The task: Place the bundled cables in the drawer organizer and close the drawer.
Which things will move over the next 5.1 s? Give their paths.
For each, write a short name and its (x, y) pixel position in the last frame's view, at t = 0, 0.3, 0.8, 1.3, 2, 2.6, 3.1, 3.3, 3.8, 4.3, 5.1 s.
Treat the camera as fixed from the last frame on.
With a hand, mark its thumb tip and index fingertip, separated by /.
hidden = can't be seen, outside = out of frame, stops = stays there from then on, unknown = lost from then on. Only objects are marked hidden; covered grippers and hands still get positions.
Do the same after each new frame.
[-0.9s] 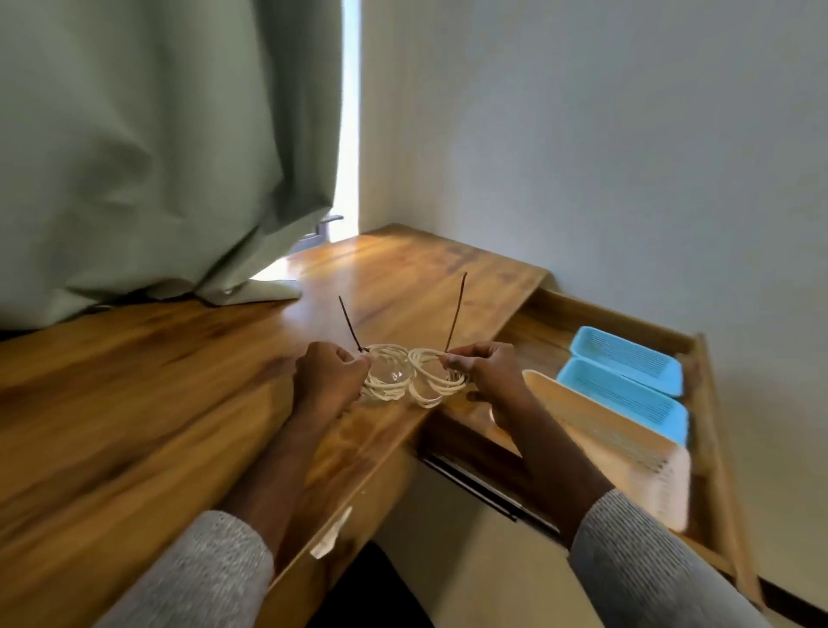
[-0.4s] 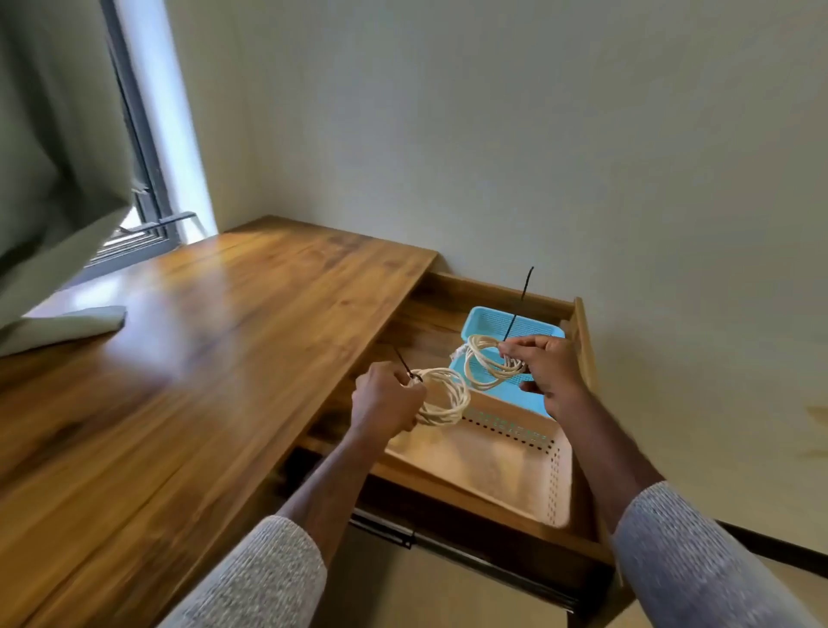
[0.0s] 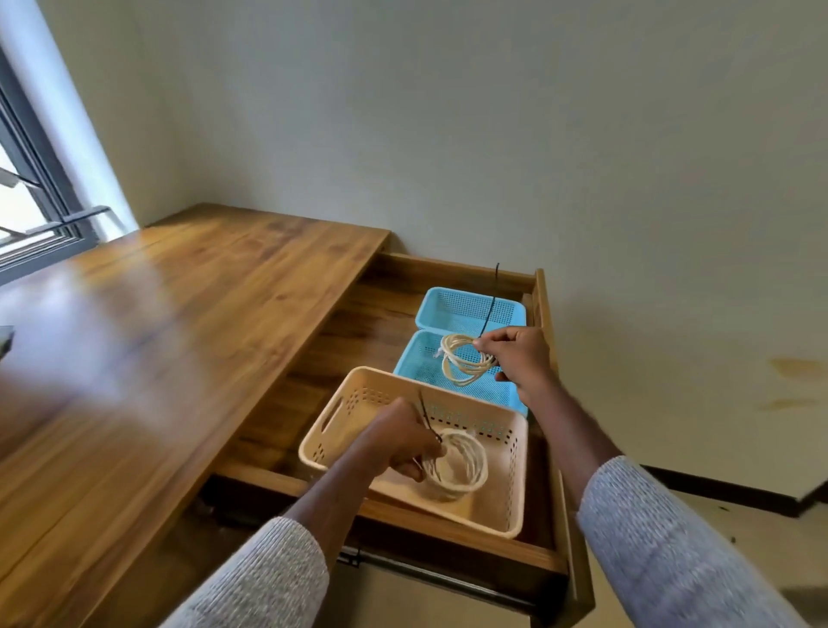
white looped cable bundle with black tie: (466, 359) (473, 370) (487, 385) (480, 384) (442, 375) stops
white twisted cable bundle with black tie: hidden hidden hidden hidden hidden hidden hidden hidden hidden outside (184, 401)
left hand: (439, 456)/(434, 446) (442, 457)/(430, 451) (439, 462)/(426, 458) (417, 430)/(408, 425) (24, 429)/(15, 453) unknown
right hand: (475, 344)/(482, 344) (469, 358)/(466, 348) (472, 382)/(462, 381) (445, 369)/(448, 364) (76, 415)/(79, 421) unknown

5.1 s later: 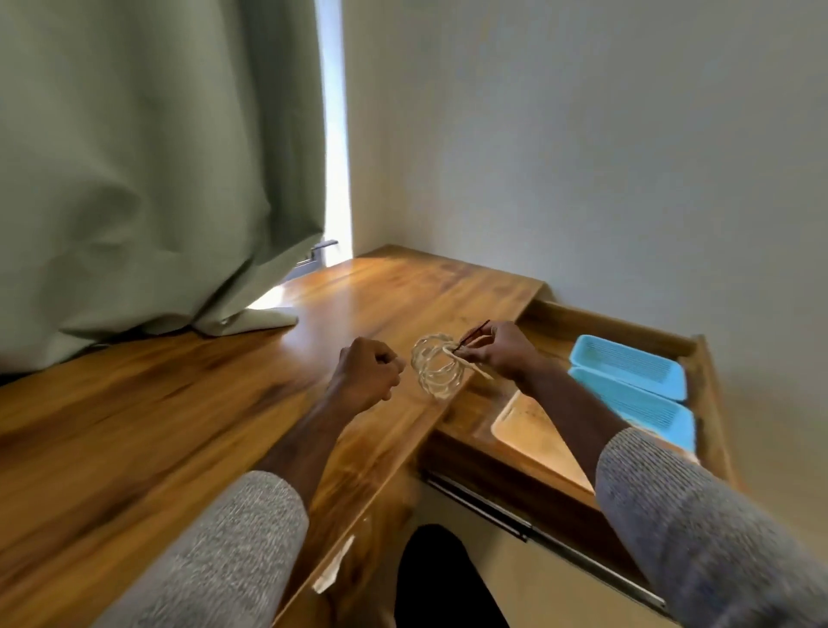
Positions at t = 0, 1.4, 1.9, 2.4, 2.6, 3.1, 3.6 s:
white twisted cable bundle with black tie: (441, 365) (622, 352) (671, 351) (671, 351) (671, 351) (671, 351) hidden
wooden drawer: (582, 421) (582, 421) (582, 421) (578, 417) (568, 416) (534, 394) (500, 380)
left hand: (400, 358)/(400, 373) (575, 362)/(572, 371) (698, 419)/(688, 401) (757, 486)/(735, 437) (713, 467)/(703, 421) (580, 416)/(583, 386) (478, 417)/(501, 382)
right hand: (457, 359)/(464, 349) (632, 367)/(645, 371) (731, 389)/(719, 385) (731, 435)/(726, 419) (695, 430)/(690, 409) (580, 408)/(576, 383) (514, 393)/(503, 370)

